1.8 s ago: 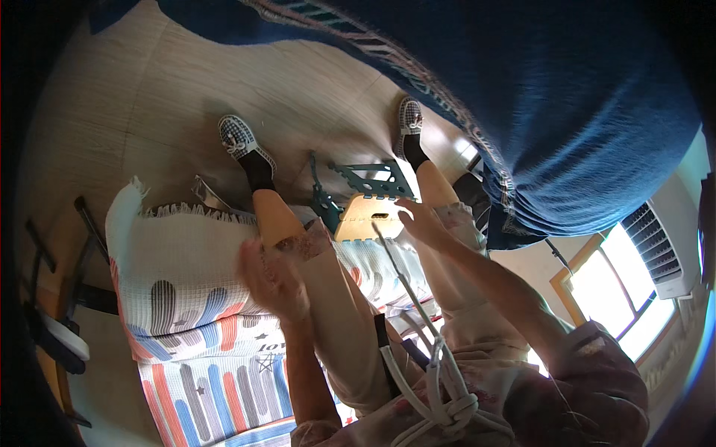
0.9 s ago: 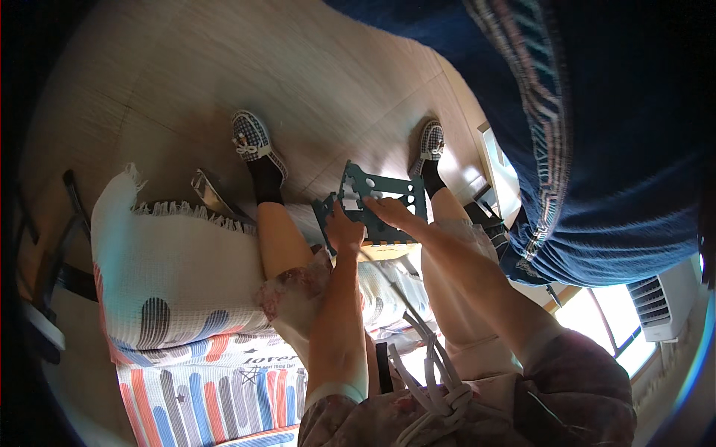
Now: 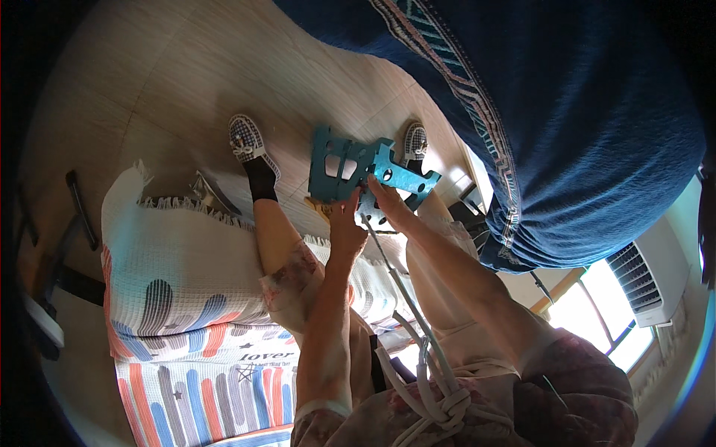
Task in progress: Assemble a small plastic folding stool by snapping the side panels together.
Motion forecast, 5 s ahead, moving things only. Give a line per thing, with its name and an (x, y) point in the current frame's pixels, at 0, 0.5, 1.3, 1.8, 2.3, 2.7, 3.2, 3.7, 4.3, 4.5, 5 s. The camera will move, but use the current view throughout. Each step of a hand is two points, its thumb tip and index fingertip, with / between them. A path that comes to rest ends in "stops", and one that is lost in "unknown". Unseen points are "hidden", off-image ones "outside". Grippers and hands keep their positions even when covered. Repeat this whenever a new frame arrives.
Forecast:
teal and orange folding stool: (367, 179) (371, 176) (361, 183) (357, 177) (358, 172) (359, 166) (353, 166) (353, 158) (346, 162) (345, 165) (343, 151)
left hand: (358, 224)/(358, 191) (344, 196)/(341, 181) (337, 165)/(341, 158) (333, 159)/(336, 148) (329, 151)/(330, 139) (323, 150)/(322, 139) (331, 149)/(333, 137) (334, 146)/(336, 135) (336, 145)/(334, 136) (339, 144)/(336, 135) (351, 136)/(351, 114)
right hand: (370, 176)/(362, 194) (373, 190)/(383, 211) (367, 192)/(380, 204) (362, 183)/(381, 201) (363, 165)/(381, 189) (360, 170)/(382, 187) (364, 172)/(383, 189) (363, 172)/(382, 187) (361, 170)/(379, 189) (364, 166)/(379, 186) (368, 164)/(374, 182)

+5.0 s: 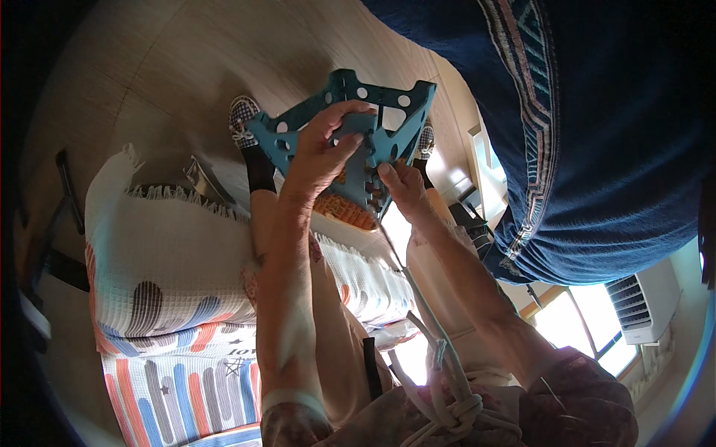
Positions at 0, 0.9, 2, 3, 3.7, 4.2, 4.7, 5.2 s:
teal and orange folding stool: (351, 150) (351, 150) (348, 150) (353, 147) (348, 146) (340, 131) (344, 108) (348, 110)
left hand: (365, 136)/(366, 111) (346, 125)/(338, 110) (333, 128)/(327, 116) (325, 125)/(322, 113) (337, 104)/(331, 86) (353, 151)/(332, 146) (350, 111)/(341, 115) (342, 93)/(335, 101)
right hand: (377, 166)/(380, 184) (380, 154)/(381, 177) (374, 153)/(384, 176) (370, 161)/(382, 179) (374, 146)/(371, 170) (370, 114)/(366, 147) (378, 98)/(367, 112) (383, 78)/(380, 109)

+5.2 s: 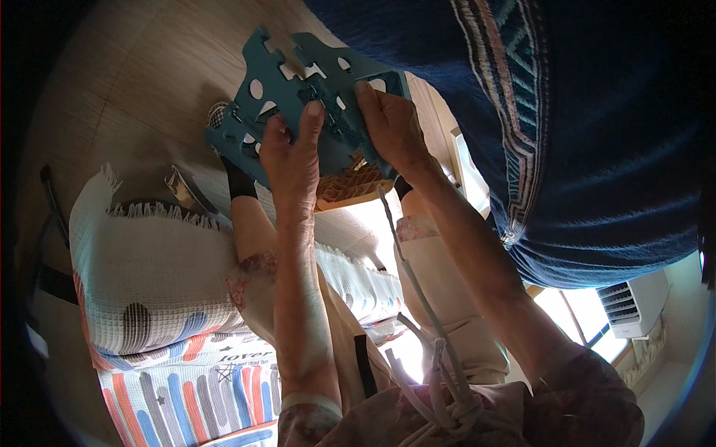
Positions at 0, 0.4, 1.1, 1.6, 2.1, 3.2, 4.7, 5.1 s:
teal and orange folding stool: (324, 121) (324, 117) (318, 114) (318, 112) (320, 111) (315, 100) (327, 113) (324, 115)
left hand: (317, 105)/(311, 111) (317, 95)/(308, 101) (306, 90)/(298, 96) (312, 91)/(304, 98) (327, 91)/(316, 93) (359, 106)/(336, 101) (327, 93)/(319, 100) (321, 96)/(316, 106)
right hand: (361, 86)/(359, 117) (362, 85)/(360, 116) (352, 81)/(352, 111) (349, 85)/(349, 113) (367, 83)/(363, 112) (382, 103)/(377, 111) (367, 104)/(368, 106) (369, 101)/(368, 116)

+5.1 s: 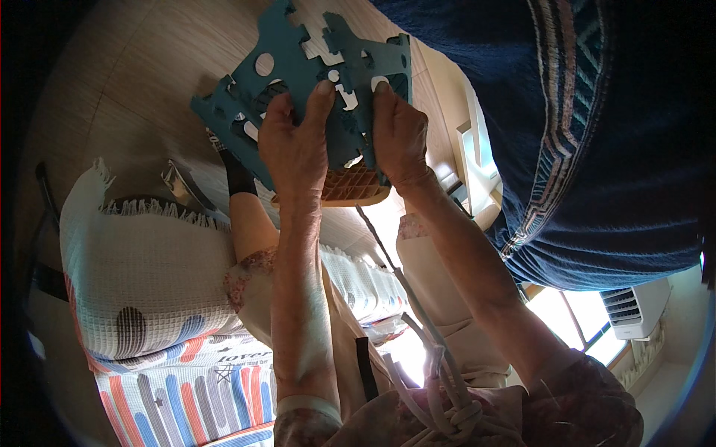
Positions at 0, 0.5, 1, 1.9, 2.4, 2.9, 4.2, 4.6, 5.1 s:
right hand: (378, 93)/(375, 109) (369, 114)/(375, 95) (373, 103)/(373, 104) (373, 105)/(375, 97) (369, 101)/(370, 99) (366, 107)/(370, 90) (366, 108)/(368, 98) (368, 113)/(373, 91) (361, 113)/(369, 88)

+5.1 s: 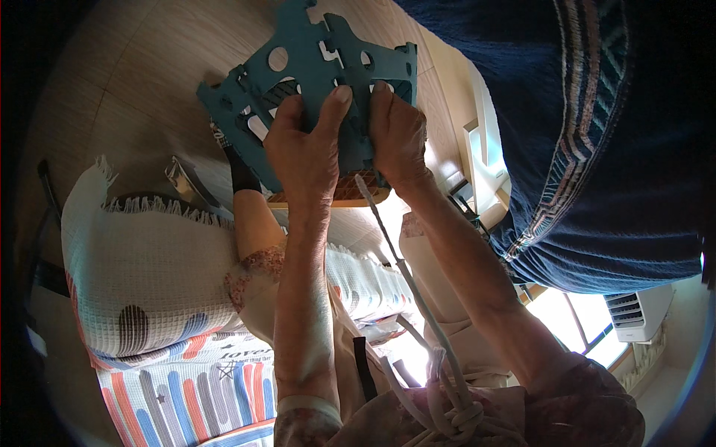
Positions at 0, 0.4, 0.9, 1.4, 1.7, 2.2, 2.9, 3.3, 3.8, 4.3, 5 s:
teal and orange folding stool: (329, 107) (326, 110) (327, 122) (324, 128) (323, 126) (325, 116) (320, 118) (325, 116) (329, 116) stops
left hand: (344, 89)/(332, 94) (308, 85)/(307, 91) (289, 90)/(300, 94) (283, 90)/(295, 95) (286, 89)/(297, 92) (328, 92)/(325, 108) (343, 100)/(328, 121) (339, 104)/(328, 125) (343, 101)/(332, 123) (372, 125)/(340, 122) (380, 130)/(345, 120)
right hand: (370, 110)/(378, 85) (362, 102)/(368, 86) (348, 95)/(357, 91) (338, 91)/(343, 95) (341, 96)/(348, 94) (369, 72)/(368, 92) (376, 78)/(377, 98) (365, 88)/(376, 84) (374, 86)/(381, 86) (383, 77)/(383, 97) (352, 88)/(354, 111)

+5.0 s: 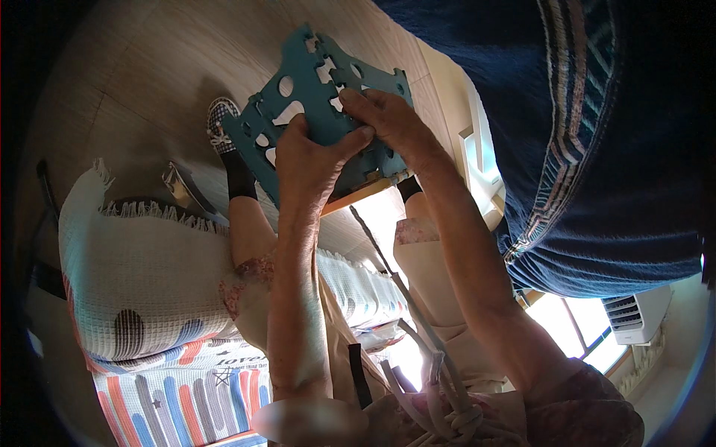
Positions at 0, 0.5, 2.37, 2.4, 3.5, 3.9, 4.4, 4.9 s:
teal and orange folding stool: (322, 121) (323, 124) (325, 125) (326, 124) (325, 132) (328, 134) (323, 143) (332, 160)
left hand: (371, 138)/(337, 128) (327, 107)/(330, 130) (336, 106)/(327, 138) (337, 107)/(327, 139) (363, 121)/(343, 130) (376, 126)/(351, 138) (374, 135)/(352, 146) (306, 98)/(302, 101)
right hand: (343, 96)/(346, 119) (350, 89)/(356, 117) (346, 90)/(362, 115) (346, 91)/(363, 116) (374, 94)/(378, 99) (359, 62)/(367, 48) (335, 73)/(339, 66) (321, 112)/(329, 96)

